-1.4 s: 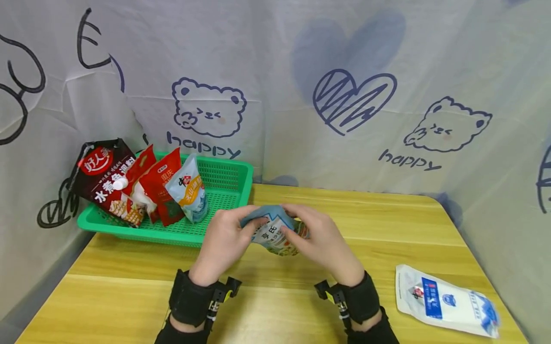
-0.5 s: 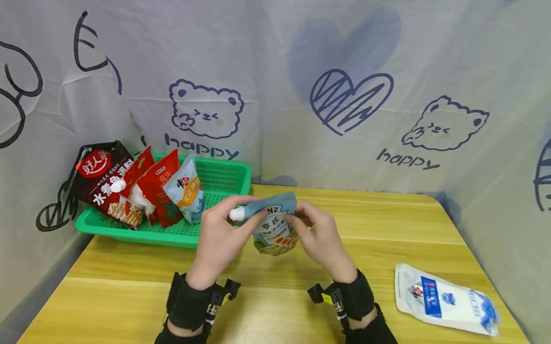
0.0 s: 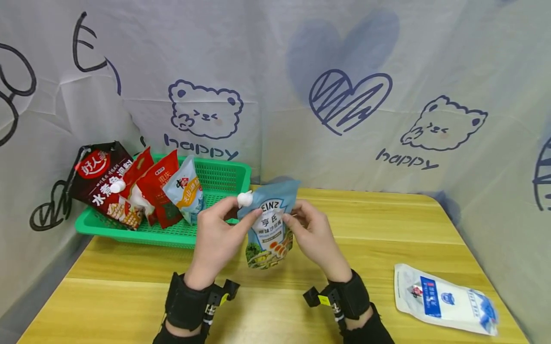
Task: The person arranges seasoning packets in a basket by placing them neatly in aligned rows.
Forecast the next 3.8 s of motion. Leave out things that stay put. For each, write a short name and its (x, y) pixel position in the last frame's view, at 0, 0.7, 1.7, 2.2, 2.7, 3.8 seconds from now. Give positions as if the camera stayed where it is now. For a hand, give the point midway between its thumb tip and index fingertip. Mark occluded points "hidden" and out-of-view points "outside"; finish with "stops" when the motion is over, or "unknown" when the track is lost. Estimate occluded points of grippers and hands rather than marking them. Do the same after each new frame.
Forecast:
light blue Heinz sauce pouch: (269, 226) (244, 207) (200, 189) (205, 197) (205, 202) (205, 203)
left hand: (257, 206) (225, 191) (192, 175) (201, 180) stops
right hand: (280, 211) (271, 208) (239, 218) (238, 217) (238, 218) (250, 213)

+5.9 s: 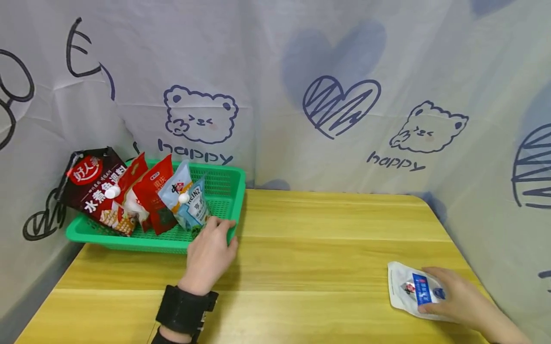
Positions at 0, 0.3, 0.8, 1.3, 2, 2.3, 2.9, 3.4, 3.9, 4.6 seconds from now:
white and blue salt packet: (433, 293) (434, 295) (432, 293) (390, 266) (311, 231) (293, 223) (292, 219) (286, 220) (282, 219) (274, 237)
left hand: (236, 227) (236, 227) (236, 227) (235, 228) (235, 228) (239, 221) (266, 213) (266, 220) (260, 217) (253, 219)
right hand: (410, 281) (416, 292) (413, 287) (374, 260) (302, 225) (283, 220) (282, 217) (276, 217) (273, 216) (277, 211)

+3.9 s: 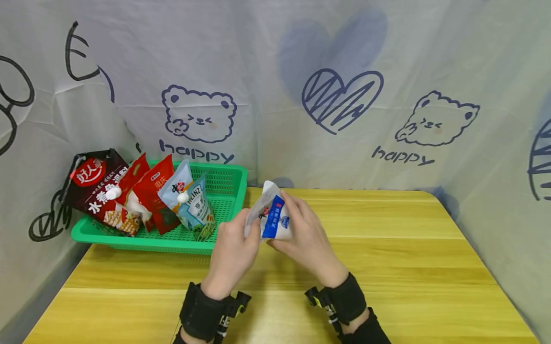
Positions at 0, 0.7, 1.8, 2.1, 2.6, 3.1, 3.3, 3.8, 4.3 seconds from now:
white and blue salt packet: (276, 219) (268, 236) (267, 232) (266, 235) (258, 220) (229, 192) (222, 189) (214, 191) (215, 197)
left hand: (259, 216) (252, 218) (256, 215) (255, 218) (240, 209) (210, 186) (206, 183) (199, 185) (203, 190)
right hand: (273, 214) (277, 210) (283, 211) (281, 209) (280, 206) (260, 218) (243, 223) (235, 217) (234, 218)

